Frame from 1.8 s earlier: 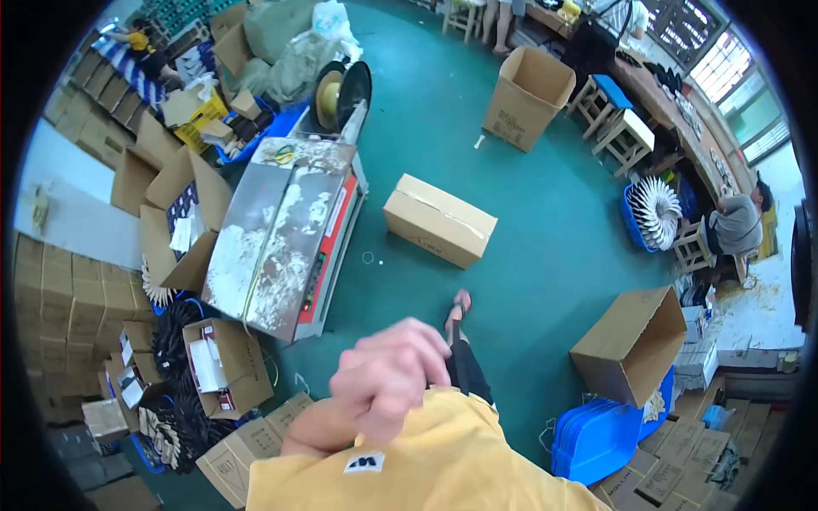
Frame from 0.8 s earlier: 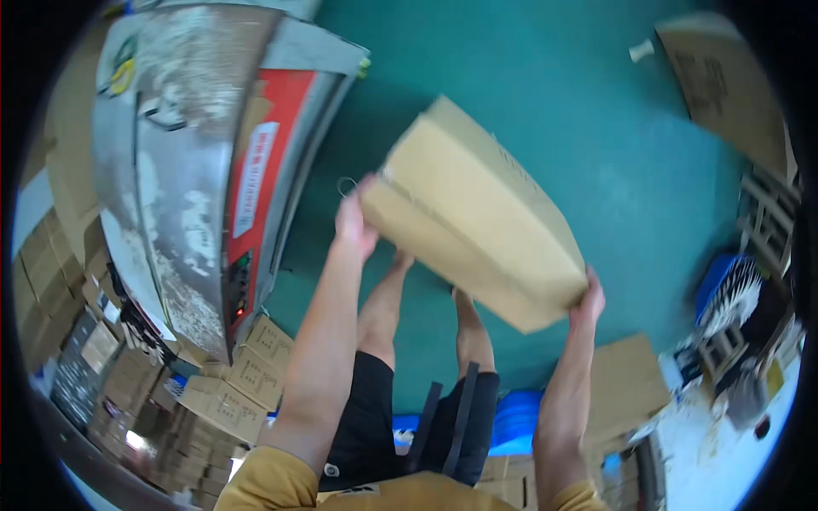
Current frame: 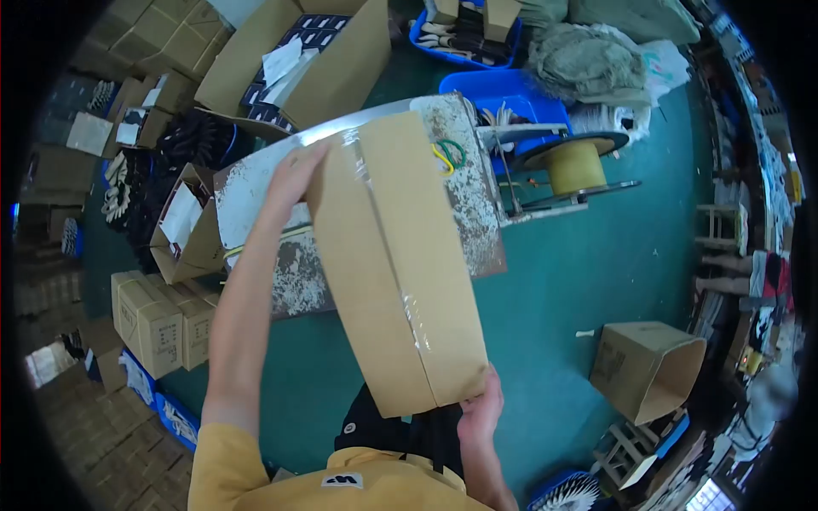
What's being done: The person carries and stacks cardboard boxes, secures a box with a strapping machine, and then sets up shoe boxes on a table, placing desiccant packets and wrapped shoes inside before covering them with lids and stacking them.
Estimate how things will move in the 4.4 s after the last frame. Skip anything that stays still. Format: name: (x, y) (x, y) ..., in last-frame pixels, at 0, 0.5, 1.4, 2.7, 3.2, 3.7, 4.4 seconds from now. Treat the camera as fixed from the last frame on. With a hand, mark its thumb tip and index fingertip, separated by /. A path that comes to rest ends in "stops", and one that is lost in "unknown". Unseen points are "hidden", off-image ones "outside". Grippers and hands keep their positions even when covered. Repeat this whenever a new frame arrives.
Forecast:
taped brown LYDEN carton: (396, 262) (352, 247) (314, 244) (372, 244) (371, 264) (362, 245) (339, 153)
yellow packing strap: (284, 235) (284, 235) (396, 234) (392, 215) (387, 193) (376, 173) (353, 89)
left hand: (317, 149)/(314, 156) (283, 205)/(283, 202) (257, 233)/(257, 222) (392, 198)/(366, 144) (362, 224)/(338, 178) (318, 360)/(326, 350) (216, 253)/(209, 271)
right hand: (492, 376)/(484, 365) (384, 315)/(414, 285) (332, 218)/(313, 194) (445, 240)/(454, 224) (408, 280)/(434, 248) (430, 316)/(407, 316) (348, 184)/(374, 155)

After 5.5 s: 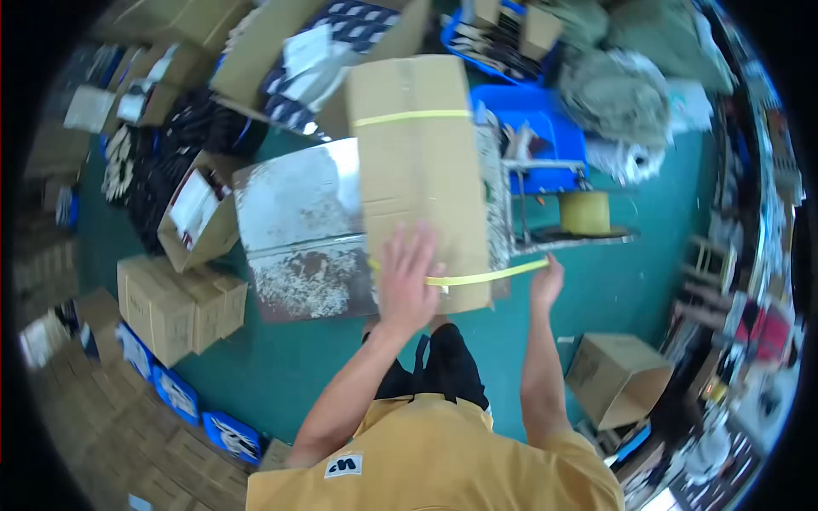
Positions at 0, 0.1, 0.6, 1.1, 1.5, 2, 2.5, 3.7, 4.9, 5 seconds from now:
taped brown LYDEN carton: (419, 185) (417, 183) (410, 179) (410, 179) (410, 179) (410, 179) (419, 179) (263, 405) (105, 369) (118, 377)
yellow packing strap: (412, 116) (410, 116) (406, 122) (406, 122) (406, 122) (406, 122) (414, 116) (291, 419) (83, 373) (89, 364)
yellow packing strap: (454, 280) (466, 281) (471, 290) (463, 289) (445, 287) (423, 260) (429, 261) (263, 418) (112, 382) (118, 381)
left hand: (436, 270)/(432, 237) (450, 268)/(444, 233) (457, 272)/(446, 227) (453, 270)/(439, 228) (452, 272)/(439, 228) (453, 275)/(432, 230) (355, 56)/(357, 68) (233, 454)/(239, 442) (137, 375)/(123, 366) (166, 384)/(150, 377)
right hand: (545, 265)/(547, 255) (543, 253)/(544, 249) (516, 222)/(514, 220) (500, 226)/(499, 221) (467, 229)/(467, 224) (494, 264)/(487, 267) (497, 261)/(486, 274) (334, 355)/(359, 349) (313, 454)/(319, 452) (339, 469)/(344, 464)

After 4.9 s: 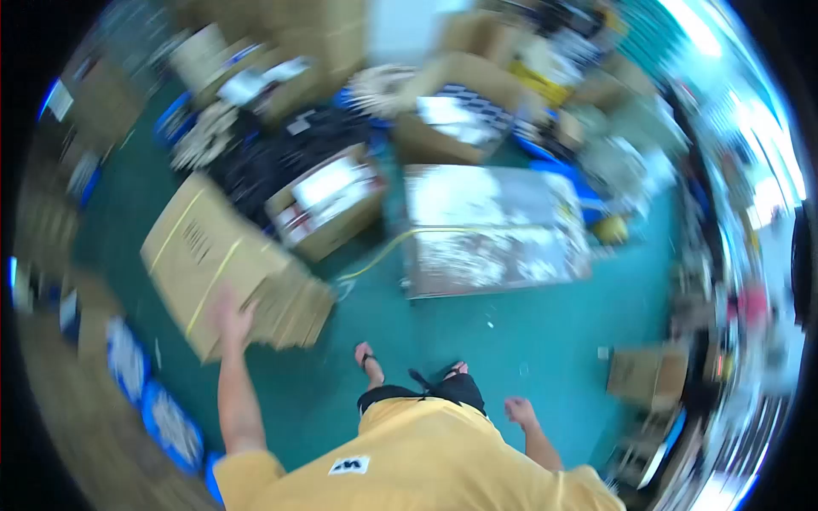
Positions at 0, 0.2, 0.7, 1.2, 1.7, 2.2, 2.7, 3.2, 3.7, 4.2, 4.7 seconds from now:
taped brown LYDEN carton: (211, 262) (248, 275) hidden hidden hidden hidden hidden hidden hidden hidden hidden
yellow packing strap: (173, 233) (211, 222) hidden hidden hidden hidden hidden hidden hidden hidden hidden
yellow packing strap: (211, 286) (241, 281) hidden hidden hidden hidden hidden hidden hidden hidden hidden
left hand: (255, 302)/(229, 285) (331, 314)/(306, 297) (554, 329)/(543, 323) (659, 285)/(653, 284) (762, 246)/(760, 245) (762, 202)/(763, 205) (722, 185)/(722, 184) (689, 162)/(689, 163) (688, 145)/(687, 147) (693, 140)/(690, 141) (713, 168)/(712, 168)
right hand: (506, 401)/(504, 404) (529, 413)/(526, 413) (645, 370)/(641, 367) (624, 402)/(622, 403) (698, 302)/(696, 305) (704, 274)/(703, 277) (712, 226)/(711, 229) (708, 184)/(708, 185) (705, 167)/(704, 169) (714, 167)/(714, 169) (750, 190)/(751, 194)

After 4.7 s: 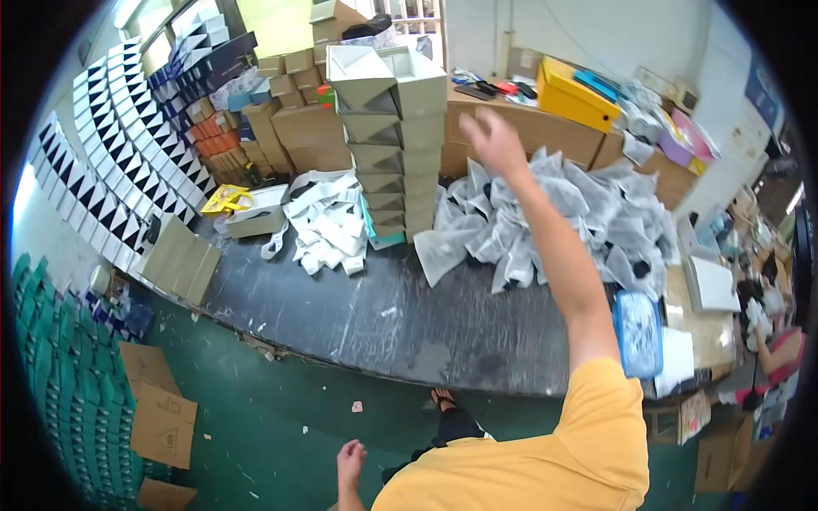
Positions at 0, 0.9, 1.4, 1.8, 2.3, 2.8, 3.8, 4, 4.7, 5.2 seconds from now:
olive shoe box with white lining: hidden (352, 153) (423, 315) (432, 305) stops
olive shoe box with white lining: hidden (419, 102) (515, 302) (466, 332) (495, 329) stops
olive shoe box with white lining: (386, 79) (434, 81) (556, 297) (542, 332) (571, 338) stops
shoe in white fabric bag: hidden hidden hidden hidden hidden hidden hidden hidden (631, 250) (626, 291)
small desiccant packet: hidden hidden hidden hidden hidden hidden (608, 310) (560, 295) hidden hidden
left hand: (359, 446)/(357, 443) (351, 172)/(378, 165) (393, 291)/(391, 292) (451, 341)/(428, 323) (481, 333)/(473, 327) (507, 304)/(498, 289) (526, 313)/(521, 309) (461, 299)/(450, 291) (543, 253)/(534, 249) (539, 262)/(546, 269)
right hand: (464, 127)/(479, 116) (473, 143)/(533, 72) (564, 313)/(571, 308) (585, 338)/(589, 333) (632, 350)/(637, 341) (654, 341)/(655, 340) (597, 308)/(596, 301) (582, 293)/(583, 283) (631, 245)/(636, 242) (628, 298)/(623, 294)

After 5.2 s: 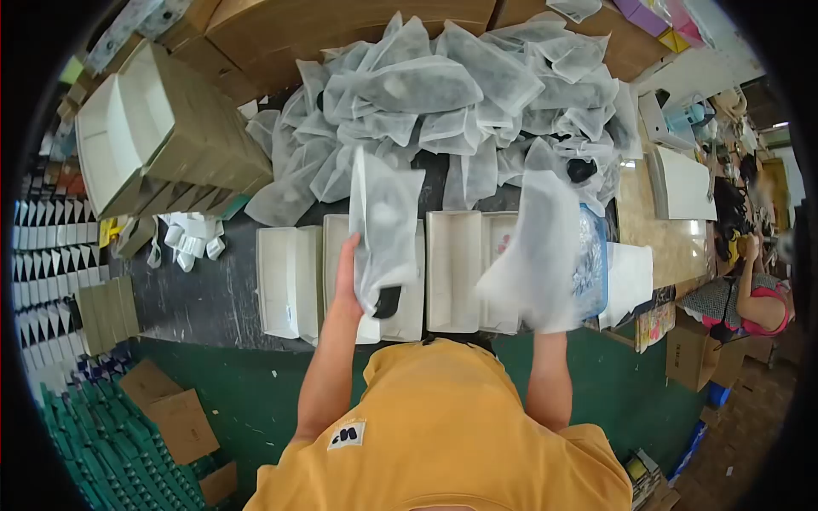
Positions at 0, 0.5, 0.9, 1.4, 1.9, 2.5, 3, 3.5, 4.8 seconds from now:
olive shoe box with white lining: (473, 272) (473, 272) (473, 272) (473, 272) (473, 272) (473, 272) (473, 272) (473, 272) (495, 251)
shoe in white fabric bag: (383, 233) (415, 252) (398, 262) (398, 262) (398, 262) (398, 262) (398, 262) hidden hidden
shoe in white fabric bag: hidden (399, 178) (406, 168) (377, 148) (456, 222) (516, 244) stops
shoe in white fabric bag: hidden (580, 162) (572, 178) (585, 173) (586, 219) (539, 252) stops
shoe in white fabric bag: hidden hidden hidden hidden hidden (470, 126) (458, 139) (344, 284) (316, 278)
shoe in white fabric bag: hidden hidden hidden hidden hidden (594, 156) (588, 174) (490, 235) hidden
left hand: (362, 240)/(385, 235) (425, 296)/(408, 268) (406, 184)/(392, 178) (366, 185)/(361, 172) (444, 223)/(461, 227) (489, 187)/(479, 169) (427, 164)/(418, 152) (320, 285)/(352, 285) (348, 284)/(335, 250)
right hand: (537, 260)/(533, 244) (534, 177)/(536, 173) (595, 171)/(597, 178) (591, 180)/(588, 181) (603, 243)/(579, 227) (589, 182)/(586, 187) (593, 194)/(584, 187) (495, 258)/(489, 238) (430, 269)/(446, 243)

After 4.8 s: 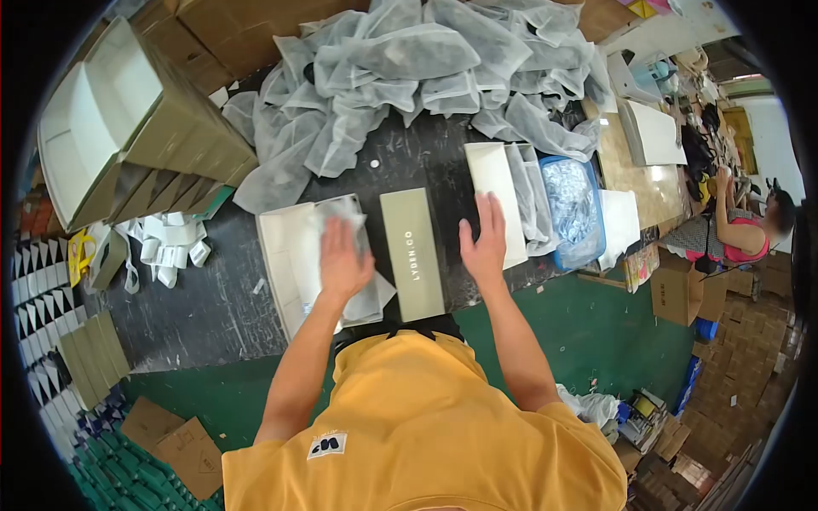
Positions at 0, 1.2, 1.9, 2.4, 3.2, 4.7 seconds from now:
olive shoe box with white lining: (313, 268) (347, 267) (179, 343) stops
olive shoe box with white lining: (412, 254) (398, 259) (200, 335) (202, 328) stops
olive shoe box with white lining: (509, 204) (446, 247) (231, 321) stops
olive shoe box with white lining: hidden (120, 163) (95, 108) (192, 201) (529, 217) (529, 217)
olive shoe box with white lining: hidden hidden hidden (256, 194) (365, 247) (408, 234)
olive shoe box with white lining: hidden hidden hidden (213, 229) (339, 250) (339, 250)
left hand: (369, 258)/(350, 224) (365, 282)/(329, 268) (178, 337)/(162, 336) (180, 305)/(158, 256) (345, 274)/(328, 275) (347, 255)/(335, 241)
right hand: (463, 225)/(478, 196) (452, 251)/(453, 257) (148, 83)/(162, 62) (326, 217)/(349, 180) (561, 228)/(564, 224) (571, 227)/(574, 219)

